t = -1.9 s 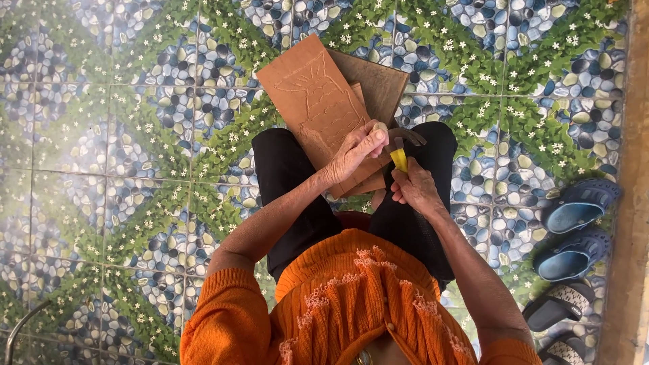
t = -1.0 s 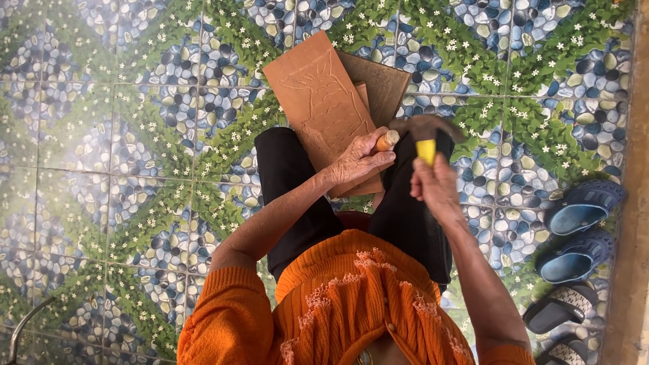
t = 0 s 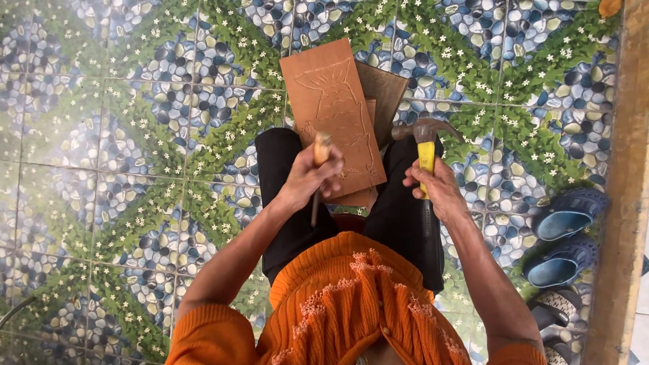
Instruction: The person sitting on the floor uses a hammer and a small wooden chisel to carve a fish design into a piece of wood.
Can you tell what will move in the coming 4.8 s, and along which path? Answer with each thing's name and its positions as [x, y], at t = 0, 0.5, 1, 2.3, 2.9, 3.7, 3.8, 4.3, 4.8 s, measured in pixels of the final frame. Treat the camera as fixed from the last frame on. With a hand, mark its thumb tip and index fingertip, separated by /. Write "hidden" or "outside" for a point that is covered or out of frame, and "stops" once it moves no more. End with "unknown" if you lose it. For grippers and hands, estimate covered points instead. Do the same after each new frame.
claw hammer with yellow and black handle: [427, 162] [403, 146] [404, 130] [402, 149] [420, 144] [398, 163] [398, 163] [398, 163] [435, 158]
small wooden-handled chisel: [320, 158] [304, 199] [333, 185] [319, 152] [344, 118] [377, 136] stops
wooden board with carved fish: [333, 120] [333, 120] [334, 107] [356, 100] [346, 99] stops
left hand: [342, 163]/[338, 160] [318, 202]/[308, 188] [343, 190]/[343, 187] [330, 160]/[330, 149] [341, 115]/[356, 123] [380, 128]/[386, 142] [379, 128]/[385, 142] [386, 139]/[387, 146] [392, 152]/[389, 138]
right hand: [414, 168]/[415, 166] [388, 154]/[394, 146] [384, 139]/[394, 132] [385, 154]/[394, 149] [410, 142]/[406, 161] [391, 166]/[392, 174] [392, 167]/[392, 174] [393, 168]/[392, 174] [427, 161]/[421, 163]

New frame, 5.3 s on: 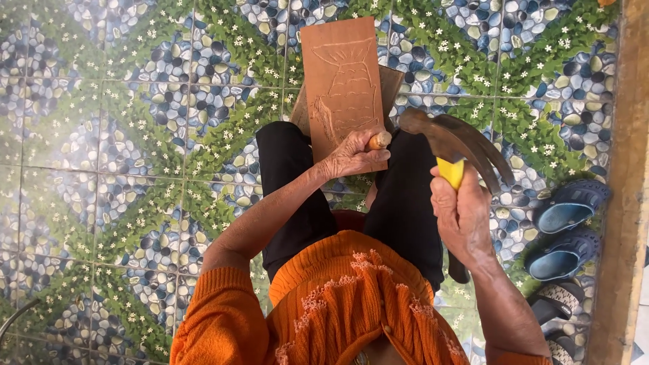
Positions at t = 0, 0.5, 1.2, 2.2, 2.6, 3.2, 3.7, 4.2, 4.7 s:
claw hammer with yellow and black handle: [451, 175] [442, 178] [486, 171] [503, 182] [583, 186] [571, 191] [459, 176] [564, 216] [486, 173]
left hand: [391, 155]/[387, 139] [390, 159]/[383, 147] [389, 157]/[379, 152] [393, 157]/[392, 148] [392, 157]/[395, 143] [394, 157]/[395, 145] [396, 151]/[392, 143] [393, 157]/[390, 150] [393, 156]/[392, 144]
right hand: [435, 177]/[432, 173] [430, 180]/[432, 176] [463, 173]/[460, 169] [482, 187]/[474, 183] [528, 188]/[529, 187] [532, 183]/[511, 197] [448, 178]/[443, 184] [602, 186]/[576, 208] [469, 179]/[468, 176]

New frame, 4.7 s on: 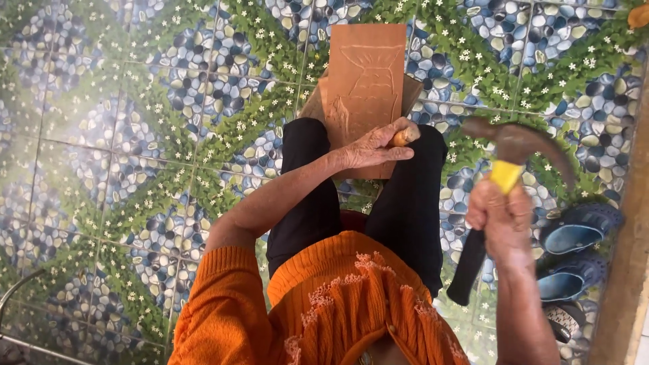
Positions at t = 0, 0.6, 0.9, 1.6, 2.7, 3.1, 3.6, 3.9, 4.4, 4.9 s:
claw hammer with yellow and black handle: [504, 179] [615, 210] [524, 177] [623, 222] [478, 190] [495, 193] [566, 249] [507, 179] [482, 193] [507, 176]
small wooden-handled chisel: [404, 137] [403, 146] [407, 141] [407, 151] [408, 147] [405, 143] [402, 145] [403, 145] [402, 142] [408, 147]
left hand: [409, 155]/[409, 144] [408, 164]/[406, 155] [411, 159]/[411, 146] [409, 168]/[411, 158] [408, 163]/[413, 152] [410, 162]/[409, 150] [410, 162]/[405, 153] [412, 161]/[406, 150] [409, 160]/[406, 150] [410, 163]/[411, 151]
right hand: [486, 184]/[485, 181] [575, 196]/[559, 218] [497, 185]/[499, 186] [590, 202]/[572, 223] [511, 197]/[505, 194] [475, 196]/[476, 196] outside/[615, 246] [489, 177]/[485, 177] [473, 198]/[468, 197] [486, 181]/[488, 179]

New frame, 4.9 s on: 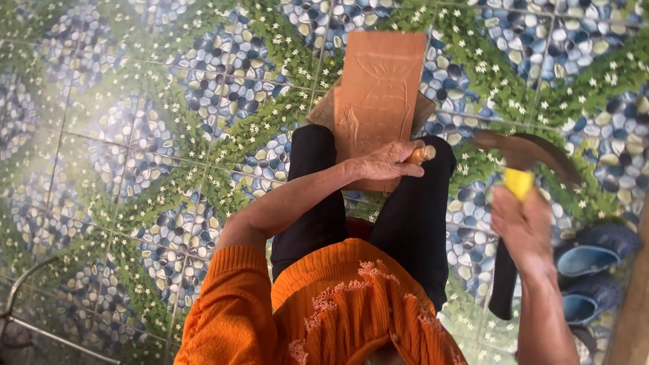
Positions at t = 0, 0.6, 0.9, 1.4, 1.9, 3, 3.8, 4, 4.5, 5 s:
claw hammer with yellow and black handle: [518, 187] [604, 214] [483, 189] [480, 203] [477, 192] [497, 196] [613, 223] [496, 185] [489, 205] [485, 183]
right hand: [496, 192]/[498, 190] [569, 221]/[560, 216] [469, 195]/[467, 201] [472, 207]/[469, 210] [463, 199]/[462, 201] [480, 195]/[484, 204] [564, 209]/[537, 218] [478, 185]/[477, 186] [487, 213]/[481, 210] [469, 188]/[469, 187]

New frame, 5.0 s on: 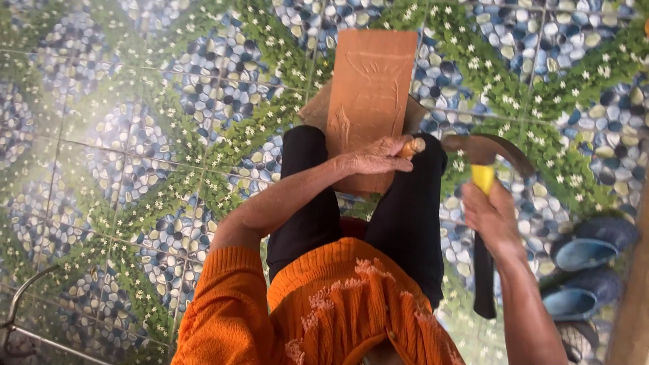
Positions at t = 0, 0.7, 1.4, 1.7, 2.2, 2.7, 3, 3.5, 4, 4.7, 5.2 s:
claw hammer with yellow and black handle: [483, 182] [511, 208] [494, 207] [494, 208] [497, 208] [499, 209] [498, 207] [603, 228] [519, 196] [464, 204] [463, 202]
small wooden-handled chisel: [410, 148] [426, 152] [405, 140] [403, 144] [404, 147] [401, 147] [400, 149] stops
left hand: [408, 167]/[414, 156] [426, 169]/[424, 157] [413, 156]/[412, 147] [411, 158]/[410, 150] [410, 162]/[409, 152] [408, 161]/[407, 153] [408, 161]/[407, 154] [404, 171]/[406, 160] [407, 166]/[403, 157] stops
right hand: [466, 187]/[466, 187] [493, 210]/[493, 212] [482, 206]/[477, 210] [481, 207]/[477, 211] [484, 207]/[479, 211] [486, 207]/[481, 212] [485, 206]/[480, 211] [561, 222]/[556, 230] [499, 195]/[494, 203] [449, 204]/[448, 210] [447, 202]/[447, 209]

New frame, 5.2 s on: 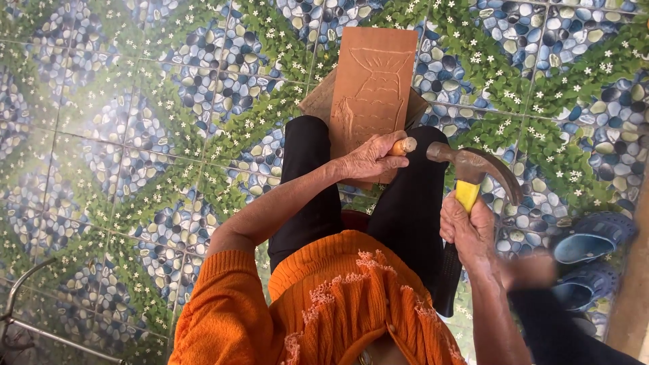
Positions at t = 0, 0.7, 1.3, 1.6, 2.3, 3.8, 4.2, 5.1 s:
claw hammer with yellow and black handle: [465, 198] [460, 198] [462, 185] [485, 201] [460, 193] [433, 178] [570, 204] [486, 183]
left hand: [411, 163]/[406, 153] [412, 165]/[409, 154] [409, 170]/[404, 159] [410, 167]/[405, 158] [409, 166]/[404, 156] [390, 162]/[388, 149] [394, 166]/[395, 154] [411, 162]/[407, 151]
right hand: [450, 197]/[449, 204] [444, 198]/[443, 208] [446, 188]/[449, 193] [469, 200]/[462, 206] [443, 191]/[443, 201] [429, 191]/[435, 197] [524, 203]/[525, 200] [470, 184]/[467, 192]

